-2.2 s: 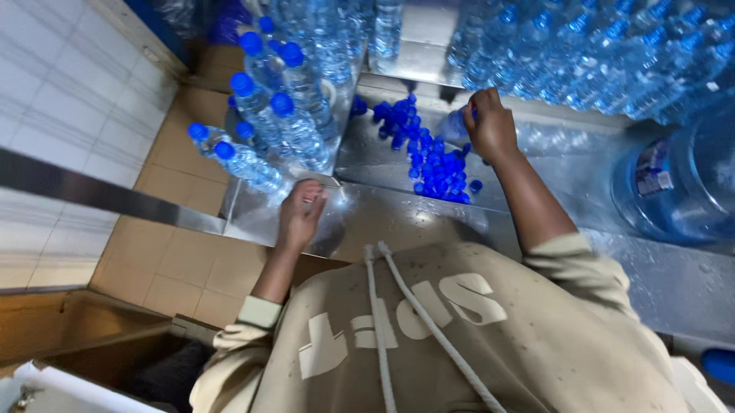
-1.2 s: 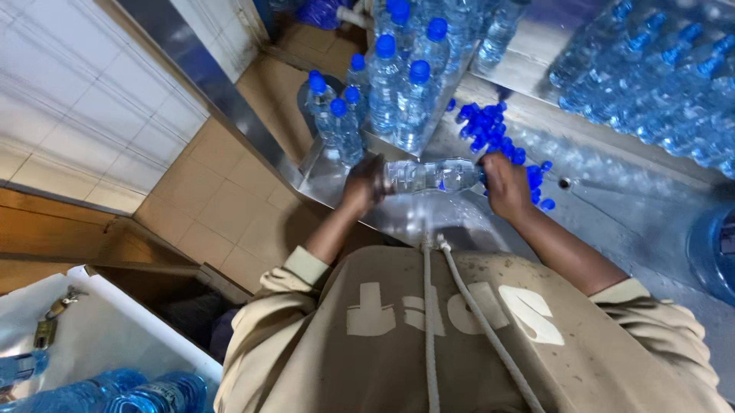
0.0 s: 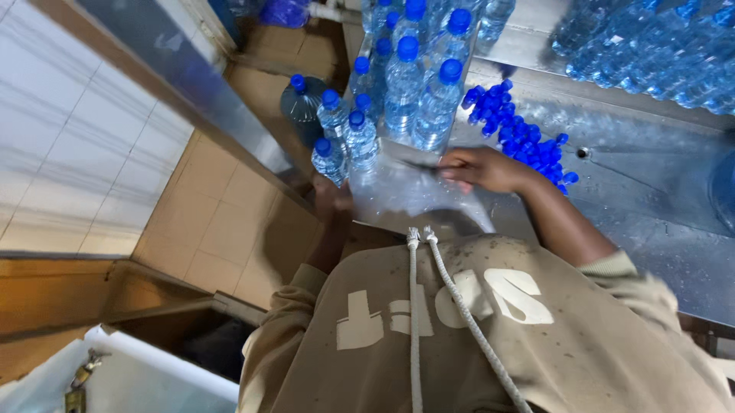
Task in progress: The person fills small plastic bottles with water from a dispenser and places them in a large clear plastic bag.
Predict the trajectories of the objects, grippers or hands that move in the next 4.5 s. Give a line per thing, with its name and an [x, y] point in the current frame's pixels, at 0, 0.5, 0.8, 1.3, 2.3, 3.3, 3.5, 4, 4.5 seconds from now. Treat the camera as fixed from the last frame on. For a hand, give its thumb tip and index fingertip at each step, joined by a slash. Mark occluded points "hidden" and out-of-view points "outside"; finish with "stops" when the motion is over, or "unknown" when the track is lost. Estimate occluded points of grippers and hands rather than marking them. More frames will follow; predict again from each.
small clear water bottle: hidden hidden hidden [627, 35] [476, 177] [440, 185] [410, 187] [380, 160] [388, 150]
blue bottle cap: hidden [587, 184] [562, 167] outside [530, 162] [489, 167] [420, 178] [373, 137] [385, 126]
left hand: [342, 172]/[313, 174] [329, 163]/[296, 155] [337, 185]/[291, 172] [386, 174]/[379, 171] [449, 171]/[439, 157] [423, 215]/[413, 175] [418, 198]/[402, 169] [399, 172]/[355, 157] [424, 171]/[407, 170]
right hand: [447, 174]/[442, 169] [572, 188]/[574, 178] [546, 168]/[544, 171] outside [516, 137]/[504, 148] [474, 149]/[475, 171] [447, 169]/[467, 176] [566, 155]/[566, 145] [595, 52]/[592, 56]

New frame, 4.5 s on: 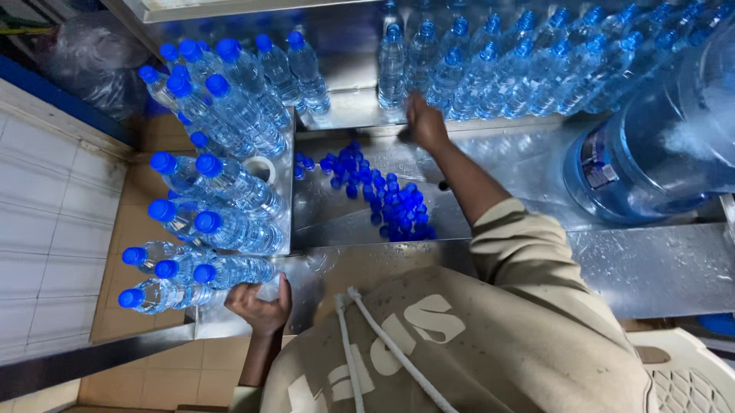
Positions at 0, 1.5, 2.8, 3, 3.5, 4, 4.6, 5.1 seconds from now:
small clear water bottle: hidden [394, 222] [373, 221] [387, 217] [367, 267] [321, 276] [244, 346] [196, 314]
blue bottle cap: hidden hidden [410, 183] [433, 179] [409, 240] [366, 245] [293, 301] [166, 313]
left hand: [283, 274]/[258, 286] [364, 220]/[353, 210] [337, 224]/[351, 225] [343, 220]/[352, 226] [354, 284]/[339, 272] [266, 283]/[275, 281] [225, 376]/[198, 366] [236, 308]/[208, 310]
right hand: [406, 109]/[408, 110] [439, 190]/[426, 206] [722, 86]/[726, 55] [499, 205]/[500, 175] [397, 226]/[410, 235] [356, 222]/[355, 220] [279, 285]/[301, 300] [169, 322]/[176, 297]

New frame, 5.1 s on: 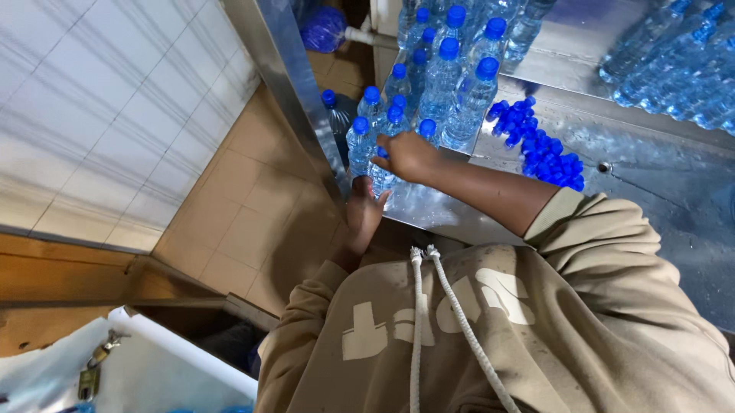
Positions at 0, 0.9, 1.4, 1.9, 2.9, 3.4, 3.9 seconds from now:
small clear water bottle: hidden hidden hidden hidden hidden [654, 71] [634, 77]
right hand: [375, 162]/[382, 148] [366, 164]/[374, 142] outside [613, 93]/[621, 89] [504, 143]/[502, 136] [637, 90]/[644, 90] [656, 44]/[661, 33]

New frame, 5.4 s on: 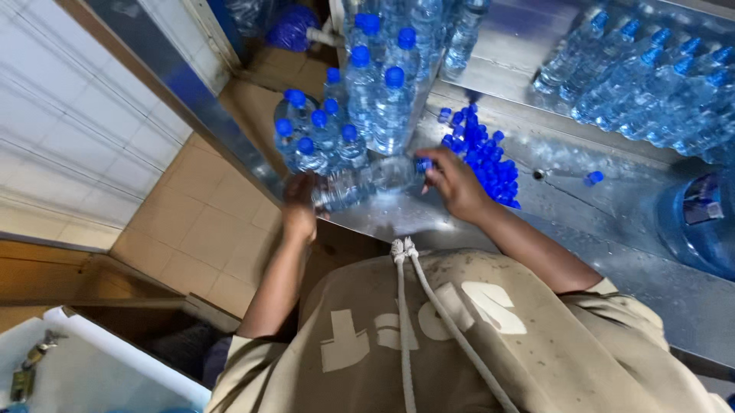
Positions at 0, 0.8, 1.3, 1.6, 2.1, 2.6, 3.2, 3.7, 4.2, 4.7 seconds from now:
small clear water bottle: [367, 181] [319, 201] [301, 199] [300, 182] stops
small clear water bottle: hidden hidden hidden hidden hidden hidden [619, 81] [548, 135] [450, 184] [444, 190]
blue bottle cap: [424, 165] [370, 184] [286, 178] [288, 156] stops
left hand: [317, 179]/[322, 179] [288, 209]/[281, 201] [324, 197]/[284, 186] [329, 193]/[290, 184] [309, 199]/[275, 194] [382, 194]/[374, 194] [430, 174]/[428, 164] [466, 181]/[460, 164] [465, 194]/[441, 169] [463, 185]/[439, 172]
right hand: [426, 174]/[419, 156] [380, 167]/[383, 185] [284, 190]/[310, 184] [356, 193]/[353, 177] [431, 196]/[428, 190] [574, 184]/[574, 172] [647, 45]/[650, 39] [549, 118]/[553, 118] [445, 158]/[447, 157] [415, 164]/[414, 167]

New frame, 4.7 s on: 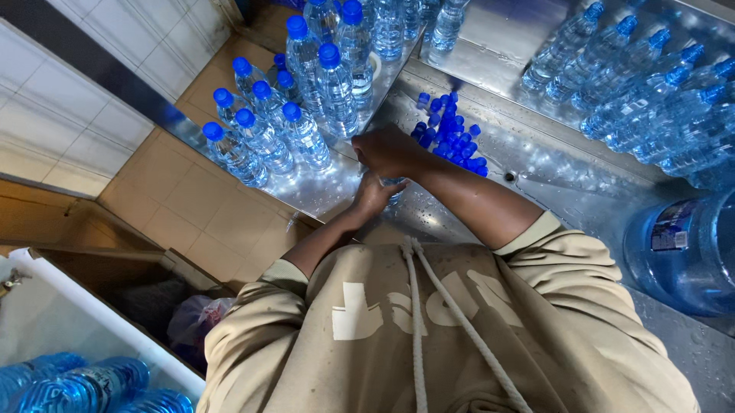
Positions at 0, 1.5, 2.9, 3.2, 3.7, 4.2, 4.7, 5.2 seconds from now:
small clear water bottle: [393, 184] [390, 173] [325, 151] stops
small clear water bottle: hidden hidden hidden hidden [549, 54] [545, 60] [531, 69] [394, 197]
blue bottle cap: hidden hidden hidden [443, 173] [498, 124] [479, 142] [458, 162] [434, 184]
left hand: [414, 180]/[396, 164] [354, 181]/[352, 164] [340, 185]/[322, 192] [356, 194]/[339, 202] [388, 182]/[373, 189] [375, 183]/[361, 195] [375, 195]/[361, 201] [355, 185]/[355, 183]
right hand: [362, 153]/[361, 156] [444, 156]/[439, 147] [366, 223]/[358, 201] [431, 179]/[438, 168] [492, 127]/[496, 121] [569, 6]/[579, 6] [537, 40]/[552, 22] [436, 166]/[421, 165]

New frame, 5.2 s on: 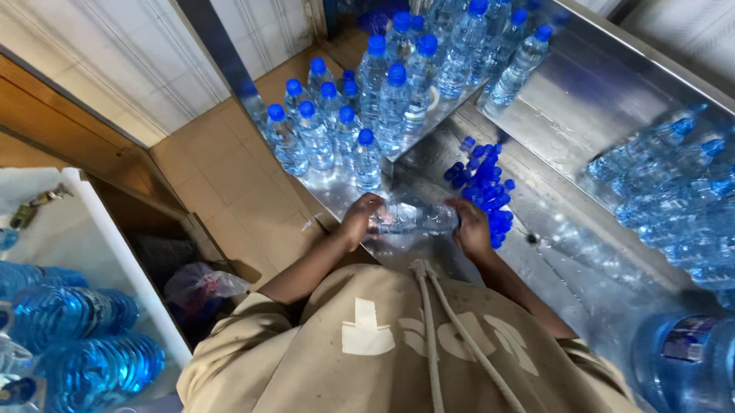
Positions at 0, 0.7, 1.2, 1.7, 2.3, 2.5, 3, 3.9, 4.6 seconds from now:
small clear water bottle: [413, 219] [352, 186] [323, 181] [314, 196] [314, 174] [318, 169] [318, 150] stops
small clear water bottle: hidden hidden hidden hidden hidden hidden [583, 150] [629, 136] [557, 156]
blue bottle cap: [455, 218] [410, 199] [367, 181] [340, 169] [311, 156] [310, 143] [310, 120] stops
left hand: [381, 197]/[381, 196] [308, 161]/[320, 167] [285, 155]/[296, 162] [291, 161]/[298, 173] [324, 193]/[313, 168] [334, 193]/[317, 170] [340, 176]/[321, 183] [385, 197]/[372, 202] [389, 203]/[379, 202]
right hand: [462, 202]/[447, 198] [408, 168]/[390, 157] [378, 184]/[383, 185] [360, 212]/[379, 208] [318, 166]/[333, 154] [314, 156]/[328, 142] [377, 204]/[371, 199] [654, 113]/[680, 108] [570, 143]/[574, 147]

